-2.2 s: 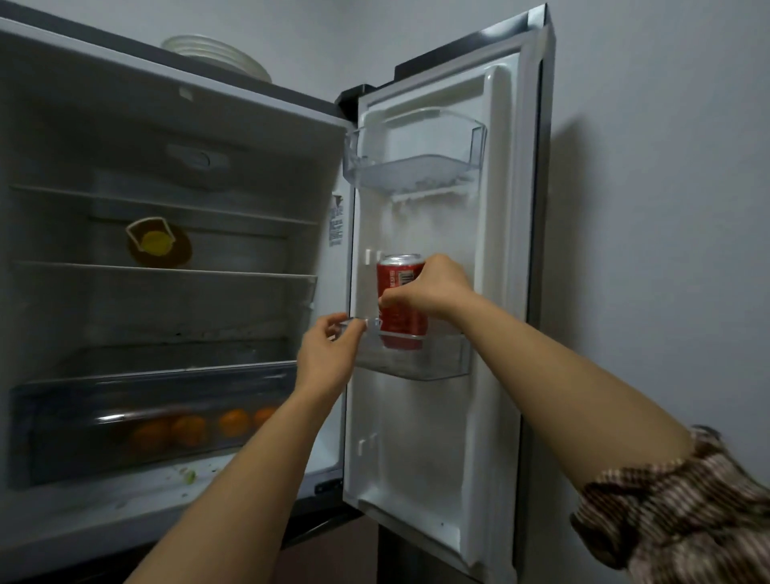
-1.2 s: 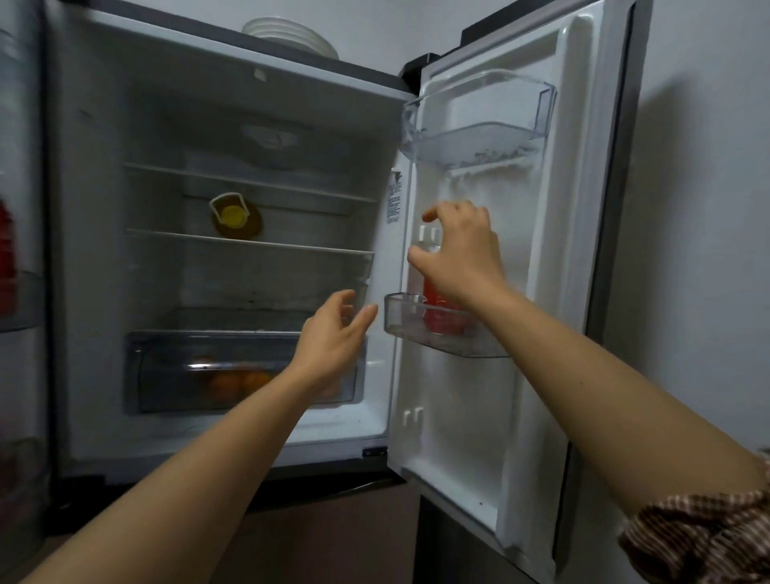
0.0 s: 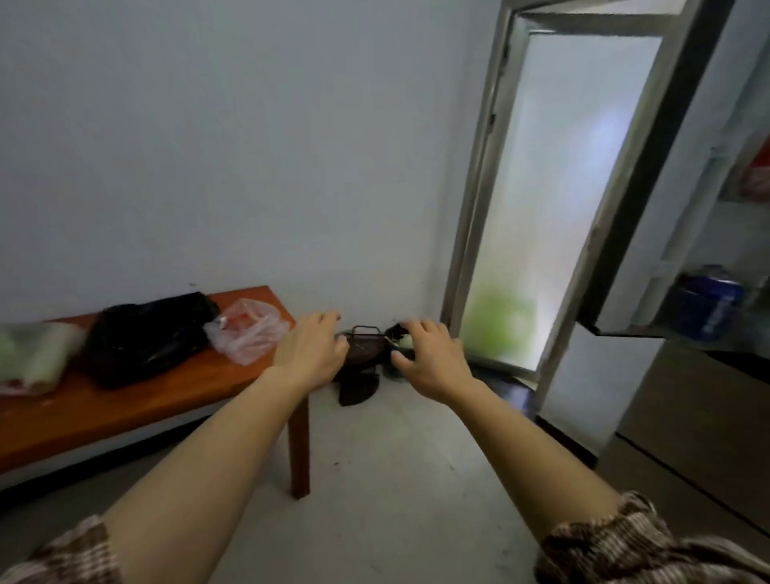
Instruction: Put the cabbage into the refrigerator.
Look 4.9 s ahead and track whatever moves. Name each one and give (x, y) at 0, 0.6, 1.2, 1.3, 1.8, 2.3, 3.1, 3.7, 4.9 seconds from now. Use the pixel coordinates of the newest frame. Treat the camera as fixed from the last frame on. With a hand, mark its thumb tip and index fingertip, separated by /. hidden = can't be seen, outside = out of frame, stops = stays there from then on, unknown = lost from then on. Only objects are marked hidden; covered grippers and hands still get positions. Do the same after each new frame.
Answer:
green cabbage: (7, 358) (7, 358) (7, 358) (7, 358) (7, 358) (7, 358) (7, 358) outside outside
large clear plastic bag: (34, 359) (34, 359) (34, 359) (34, 359) (34, 359) outside outside outside outside
left hand: (343, 329)/(337, 308) (70, 342)/(64, 326) outside outside outside outside outside outside outside
right hand: (393, 347)/(403, 321) (130, 352)/(143, 323) (20, 348)/(37, 328) (2, 351)/(23, 330) outside (34, 305)/(27, 315) outside/(0, 336) outside outside

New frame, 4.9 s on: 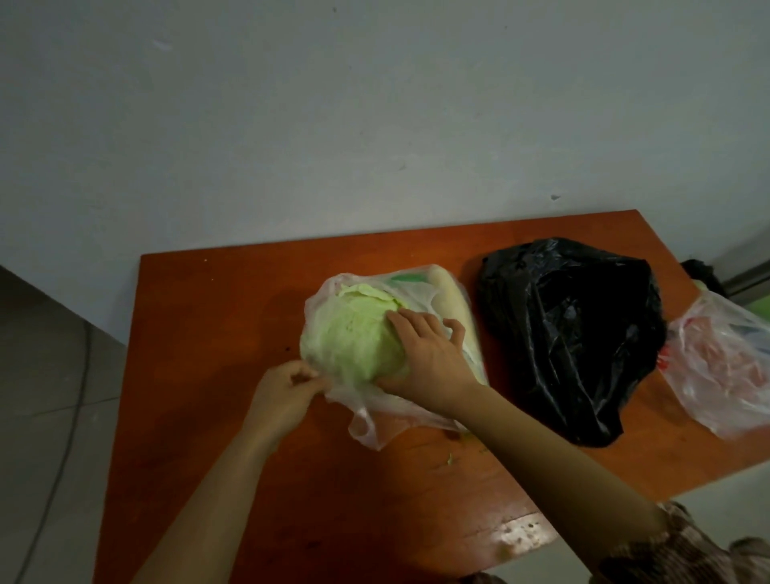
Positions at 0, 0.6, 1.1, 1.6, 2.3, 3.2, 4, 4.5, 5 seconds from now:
green cabbage: (357, 336) (350, 328) (368, 355) (366, 357) (373, 355) (485, 437) hidden hidden hidden
large clear plastic bag: (391, 355) (385, 339) (402, 330) (399, 330) (395, 335) (395, 335) hidden hidden hidden
left hand: (328, 376)/(322, 390) (301, 339)/(304, 355) (342, 295)/(350, 285) (343, 299)/(343, 297) (353, 311)/(358, 305) (437, 319)/(406, 369) unknown
right hand: (372, 374)/(388, 305) (348, 373)/(385, 295) (386, 417)/(411, 341) (392, 427)/(410, 348) (397, 348)/(413, 362) (511, 426)/(553, 365) unknown

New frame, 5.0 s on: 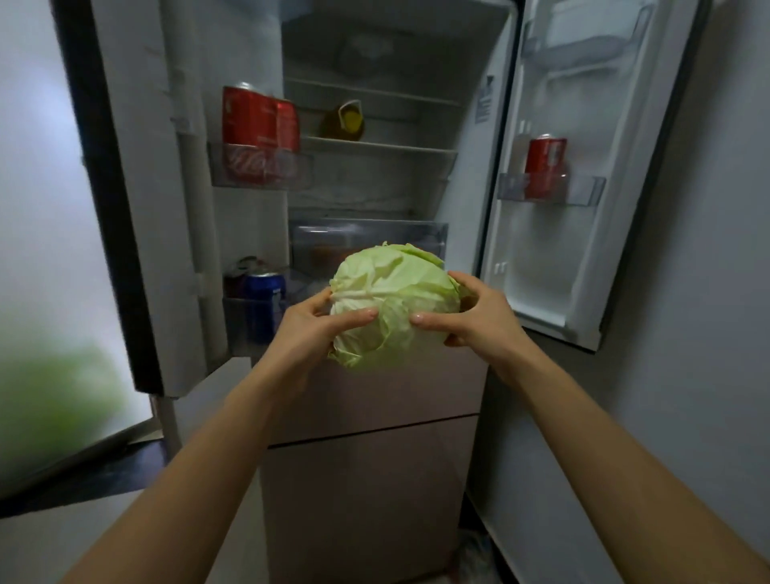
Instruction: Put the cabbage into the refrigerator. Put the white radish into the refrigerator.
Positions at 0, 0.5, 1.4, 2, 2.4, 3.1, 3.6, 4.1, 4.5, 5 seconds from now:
green cabbage: (392, 302) (426, 213) (409, 186) (393, 186) (396, 185) (428, 187) (428, 187) hidden hidden hidden
left hand: (377, 308)/(364, 282) (418, 214)/(409, 201) (401, 174)/(404, 177) (375, 179)/(376, 192) (385, 185)/(382, 189) (379, 230)/(370, 223) (263, 305)/(244, 288) unknown
right hand: (411, 317)/(431, 271) (433, 218)/(457, 196) (412, 173)/(429, 171) (395, 189)/(401, 177) (404, 193)/(408, 185) (401, 238)/(403, 222) (301, 286)/(293, 253) unknown

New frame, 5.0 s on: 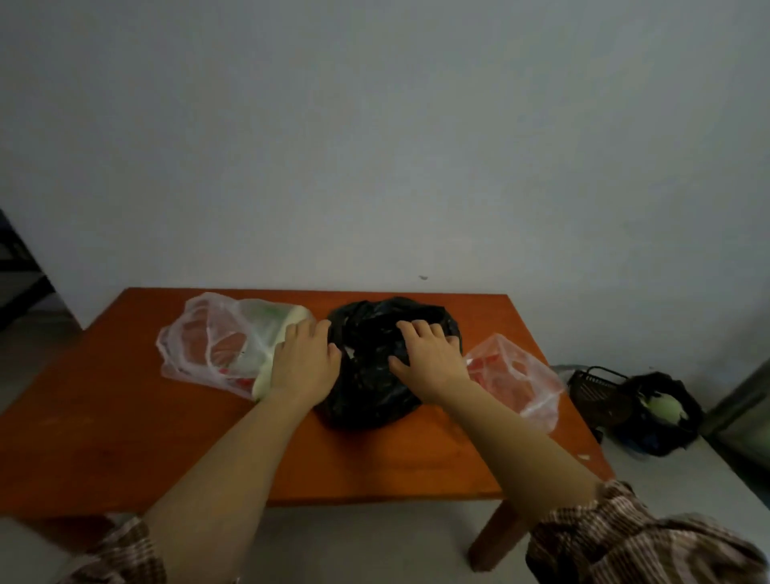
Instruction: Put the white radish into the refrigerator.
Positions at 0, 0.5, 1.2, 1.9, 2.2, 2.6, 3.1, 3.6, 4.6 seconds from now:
white radish: (277, 347) (277, 347) (277, 347) (285, 349) (288, 341) (288, 278) (257, 228) (350, 305) hidden
large clear plastic bag: (226, 344) (226, 344) (244, 343) (240, 334) (240, 334) (223, 291) (205, 290) (205, 290) hidden
left hand: (331, 341)/(326, 324) (222, 340)/(224, 301) (267, 320)/(281, 305) (263, 361)/(288, 361) (259, 365)/(293, 343) (284, 298)/(297, 276) (259, 230)/(272, 210) (363, 305)/(386, 272) unknown
right hand: (390, 353)/(400, 319) (268, 334)/(282, 311) (300, 337)/(298, 343) (250, 381)/(300, 371) (258, 358)/(291, 367) (269, 256)/(294, 265) (272, 183)/(286, 183) (390, 230)/(404, 220) unknown

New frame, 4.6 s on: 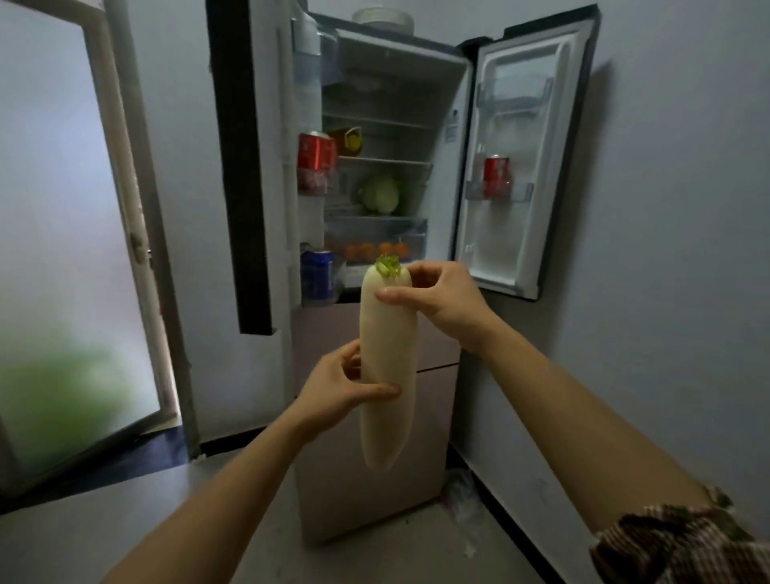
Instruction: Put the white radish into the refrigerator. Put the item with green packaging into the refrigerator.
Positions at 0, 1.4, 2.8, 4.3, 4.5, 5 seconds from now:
white radish: (387, 365) (402, 177) (384, 192) hidden hidden hidden
left hand: (404, 388)/(389, 340) (387, 200)/(382, 180) (367, 199)/(363, 203) outside unknown
right hand: (378, 294)/(384, 279) (394, 187)/(401, 176) (384, 215)/(384, 204) outside unknown

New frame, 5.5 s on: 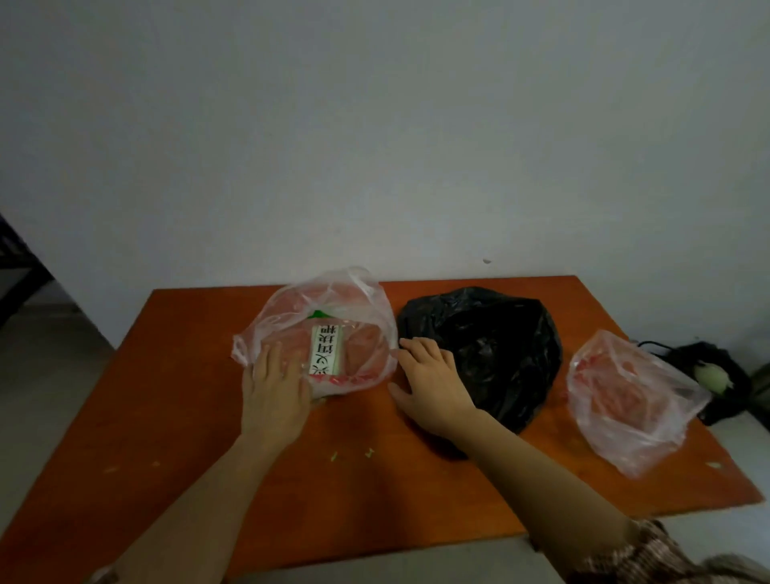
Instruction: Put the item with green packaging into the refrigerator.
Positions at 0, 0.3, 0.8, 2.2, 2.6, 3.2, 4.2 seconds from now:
green and white food packet: (325, 349) (325, 349) (321, 357) (313, 361) (418, 432) hidden hidden
large clear plastic bag: (320, 335) (320, 335) (327, 353) hidden (304, 362) hidden hidden
left hand: (304, 376)/(294, 352) (279, 359)/(255, 331) (292, 388)/(274, 364) unknown
right hand: (390, 377)/(392, 350) (319, 367)/(324, 349) (297, 374)/(336, 358) (325, 338)/(324, 354) (464, 402)/(456, 430) unknown

